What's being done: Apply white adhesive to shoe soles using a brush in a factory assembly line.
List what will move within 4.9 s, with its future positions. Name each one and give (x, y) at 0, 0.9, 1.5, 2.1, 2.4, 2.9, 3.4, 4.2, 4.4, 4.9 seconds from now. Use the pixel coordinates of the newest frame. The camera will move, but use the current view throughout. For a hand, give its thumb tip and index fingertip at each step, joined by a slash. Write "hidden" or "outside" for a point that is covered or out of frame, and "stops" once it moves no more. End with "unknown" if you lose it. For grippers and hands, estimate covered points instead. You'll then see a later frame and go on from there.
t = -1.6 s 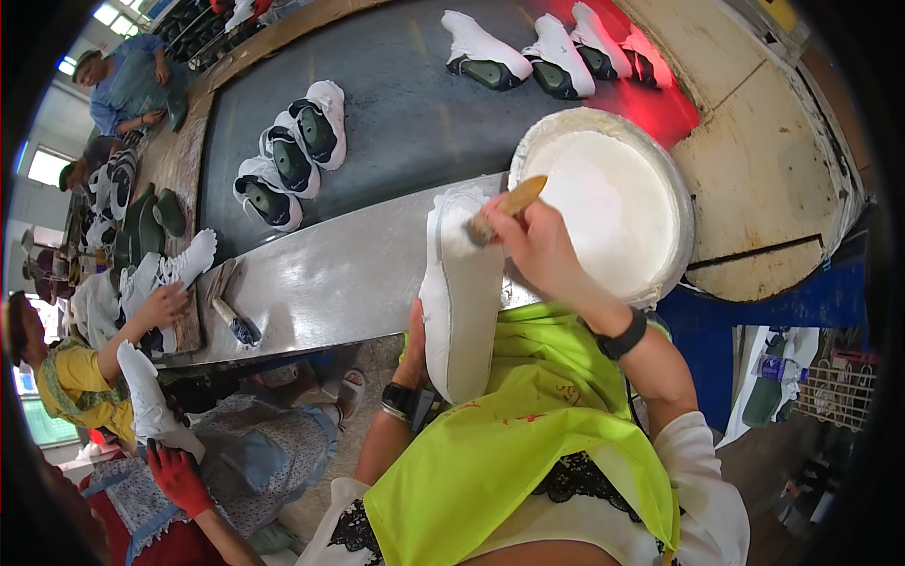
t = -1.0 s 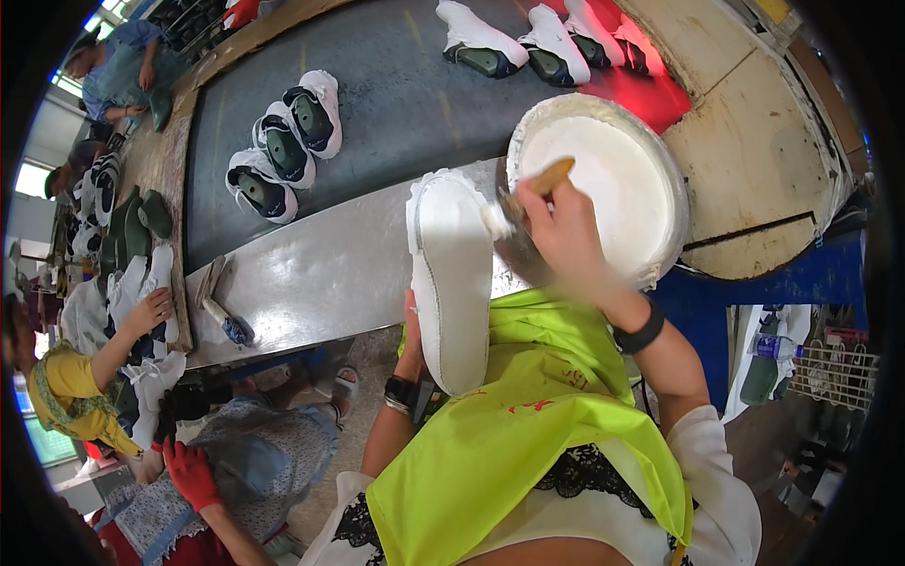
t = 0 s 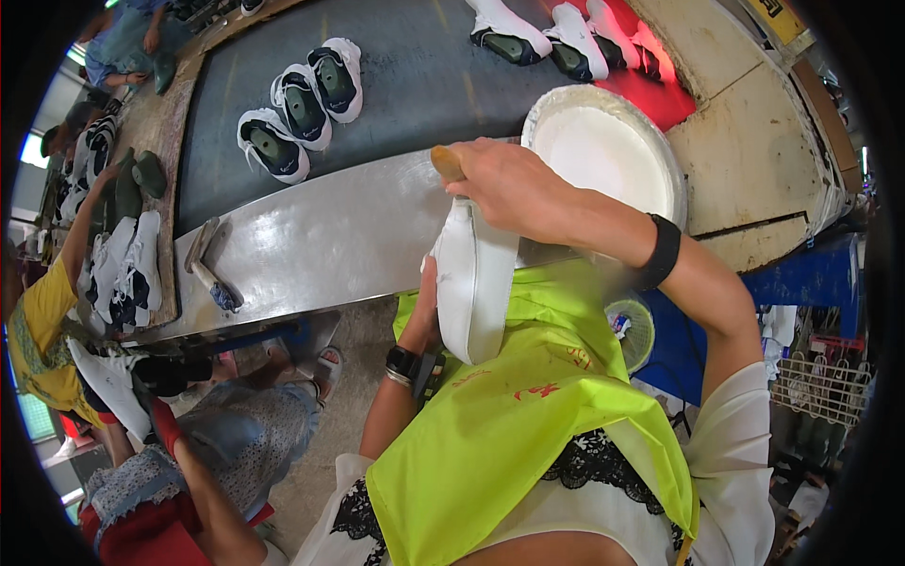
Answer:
wooden-handled glue brush: (451, 170) (542, 184) (633, 153) (668, 169) (658, 163) (669, 175) (661, 155) (617, 170) (602, 165) (629, 147)
white sneaker on green last: (475, 276) (459, 249) (421, 43) (505, 34) stops
white sneaker on green last: (506, 30) (506, 30) (506, 30) (510, 26) (523, 31) (557, 38) stops
white sneaker on green last: (337, 79) (337, 79) (337, 79) (337, 79) (337, 79) (363, 51) (391, 49) (391, 214) (398, 216) (457, 232)
left hand: (432, 252)/(471, 251) (411, 252)/(455, 252) (411, 50)/(387, 73) (551, 41)/(495, 18) (546, 51)/(508, 23) (387, 64)/(346, 53) (401, 53)/(374, 56) (383, 249)/(333, 189) (391, 245)/(354, 181) (458, 268)/(450, 253)
right hand: (457, 181)/(463, 173) (535, 188)/(536, 192) (636, 154)/(632, 149) (666, 164)/(660, 162) (663, 158)/(657, 158) (674, 170)/(667, 169) (669, 146)/(660, 154) (615, 164)/(611, 166) (599, 167)/(603, 175) (622, 147)/(619, 145)

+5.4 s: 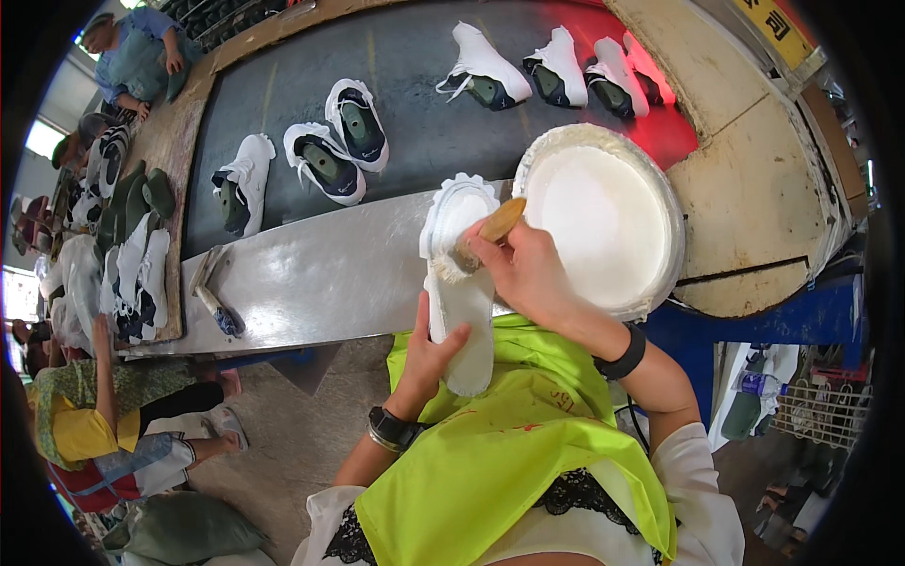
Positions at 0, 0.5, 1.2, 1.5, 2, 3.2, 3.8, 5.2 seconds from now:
wooden-handled glue brush: (482, 236) (528, 250) (468, 228) (487, 224) (496, 187) (572, 193) (602, 195) (651, 225)
white sneaker on green last: (461, 283) (459, 279) (470, 315) (471, 300) (446, 297) (427, 74) (556, 95) (556, 95)
left hand: (468, 326)/(435, 289) (468, 325)/(435, 285) (482, 341)/(432, 294) (477, 337)/(431, 291) (451, 343)/(416, 298) (423, 99)/(442, 99) (427, 123)/(414, 92) (365, 115)/(332, 102)
right hand: (478, 232)/(479, 226) (523, 241)/(525, 241) (466, 243)/(471, 231) (481, 251)/(487, 244) (483, 196)/(486, 197) (578, 193)/(572, 186) (604, 190)/(596, 185) (646, 222)/(637, 214)

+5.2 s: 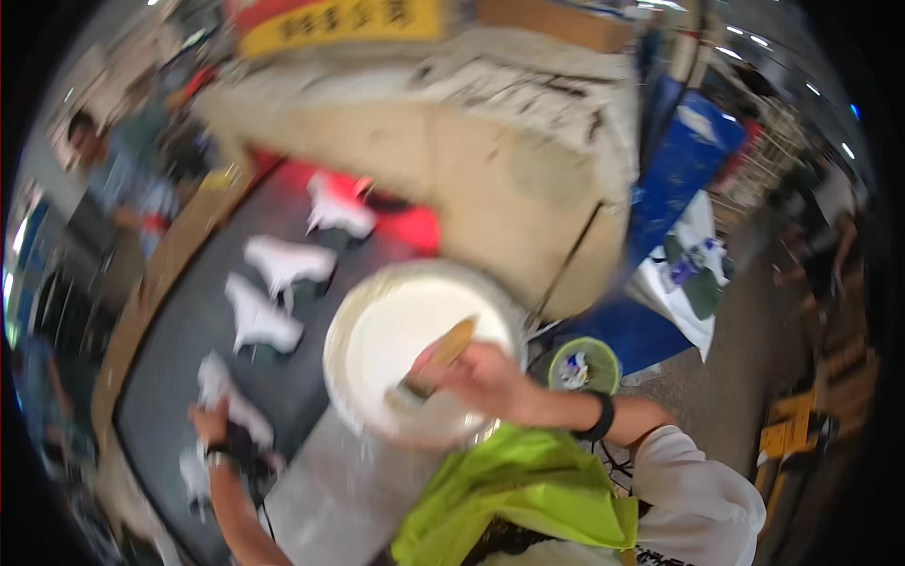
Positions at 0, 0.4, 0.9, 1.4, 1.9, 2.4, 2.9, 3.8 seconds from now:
wooden-handled glue brush: (434, 362) (497, 377) (485, 393) (468, 383) (475, 381) (503, 382) (426, 335) (350, 376)
white sneaker on green last: (231, 400) (351, 500) (353, 506) (342, 508) (340, 495) (366, 519) (388, 479) (405, 474)
left hand: (224, 397)/(197, 401) (339, 522)/(304, 526) (330, 479)/(292, 476) (392, 518)/(349, 494) (366, 524)/(299, 517) (361, 556)/(325, 515) (418, 516)/(393, 491) (437, 503)/(392, 482)
right hand: (425, 370)/(417, 363) (496, 374)/(480, 369) (484, 387)/(469, 381) (469, 374)/(457, 368) (475, 376)/(462, 373) (500, 378)/(487, 373) (424, 340)/(431, 335) (347, 391)/(352, 383)

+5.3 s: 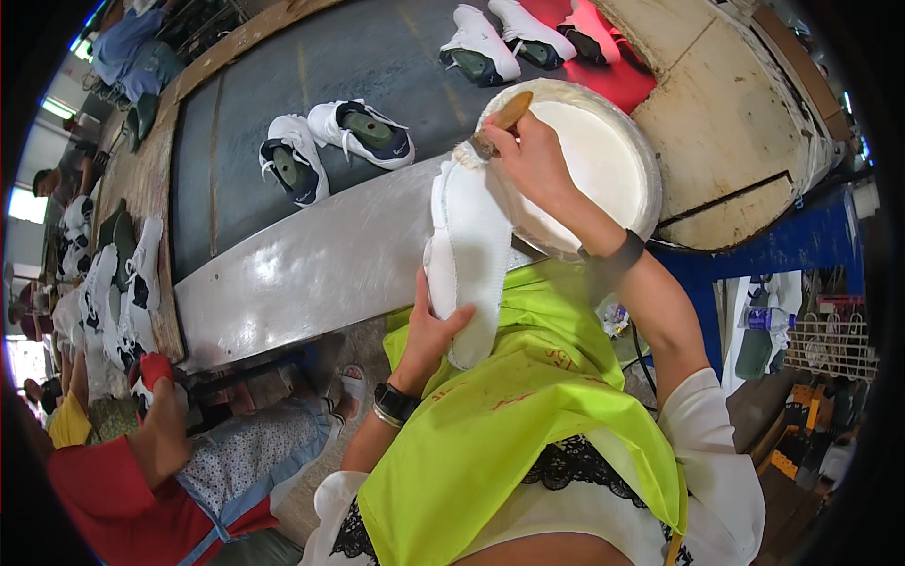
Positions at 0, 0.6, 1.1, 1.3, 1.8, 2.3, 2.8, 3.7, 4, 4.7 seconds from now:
wooden-handled glue brush: (495, 127) (577, 170) (617, 160) (616, 158) (586, 161) (589, 169) (619, 201) (582, 144) (544, 136) (471, 136)
white sneaker on green last: (470, 255) (462, 41) (410, 30) (427, 34) stops
white sneaker on green last: (362, 132) (362, 132) (362, 132) (362, 132) (297, 114) (310, 104) (350, 244) (359, 241) (360, 240) (436, 268)
left hand: (472, 306)/(435, 265) (427, 128)/(408, 110) (428, 58)/(372, 62) (442, 132)/(414, 97) (334, 178)/(277, 158) (308, 153)/(304, 158) (379, 271)/(319, 235) (375, 297)/(303, 264) (369, 282)/(324, 256) (434, 327)/(410, 281)
right hand: (490, 131)/(492, 133) (579, 169)/(575, 164) (617, 157)/(609, 156) (617, 156)/(608, 154) (591, 157)/(581, 154) (590, 166)/(579, 161) (620, 194)/(606, 188) (584, 141)/(581, 139) (543, 131)/(538, 128) (461, 135)/(459, 138)

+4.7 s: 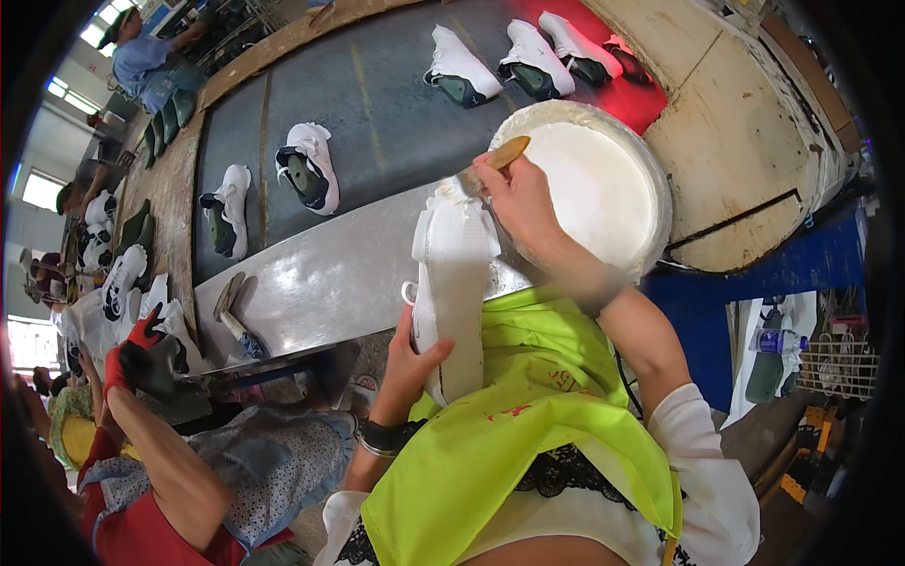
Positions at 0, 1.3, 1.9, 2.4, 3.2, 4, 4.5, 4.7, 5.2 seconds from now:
wooden-handled glue brush: (491, 164) (452, 223) (482, 204) (442, 202) (460, 269) (570, 198) (561, 201) (562, 197) (570, 188)
white sneaker on green last: (452, 290) (437, 314) (409, 306) (424, 315) (392, 292) (437, 66) stops
white sneaker on green last: (310, 168) (310, 168) (310, 168) (310, 168) (310, 168) (310, 168) (279, 181) (281, 170) (373, 268)
left hand: (450, 344)/(430, 300) (449, 354)/(422, 312) (416, 352)/(399, 309) (434, 352)/(410, 308) (398, 329)/(385, 292) (423, 121)/(386, 89) (316, 191)/(276, 203) (325, 170)/(290, 175) (380, 320)/(386, 298)
right hand: (481, 163)/(480, 166) (441, 235)/(443, 230) (478, 209)/(482, 208) (443, 206)/(442, 203) (454, 274)/(450, 269) (572, 196)/(567, 191) (563, 196)/(556, 195) (570, 187)/(563, 185) (567, 185)/(568, 182)

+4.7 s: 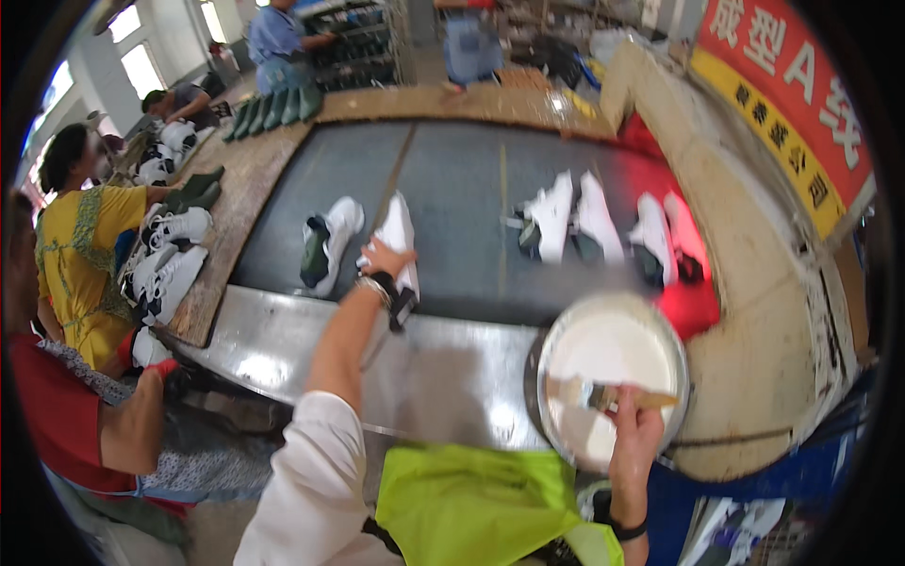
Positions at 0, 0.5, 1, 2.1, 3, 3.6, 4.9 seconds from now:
wooden-handled glue brush: (619, 396) (621, 382) (632, 372) (551, 400) (548, 339) (529, 394) (555, 360)
white sneaker on green last: (394, 248) (434, 384) (467, 411) (477, 418) (491, 421) (458, 410) (451, 364)
left hand: (418, 259)/(381, 242) (424, 429)/(431, 409) (460, 457)/(457, 426) (470, 460)/(459, 414) (481, 456)/(463, 404) (453, 449)/(453, 409) (440, 395)/(451, 384)
right hand: (630, 392)/(623, 386) (621, 381)/(621, 376) (631, 367)/(631, 367) (549, 393)/(552, 390) (541, 344)/(543, 340) (521, 401)/(520, 389) (550, 360)/(547, 354)

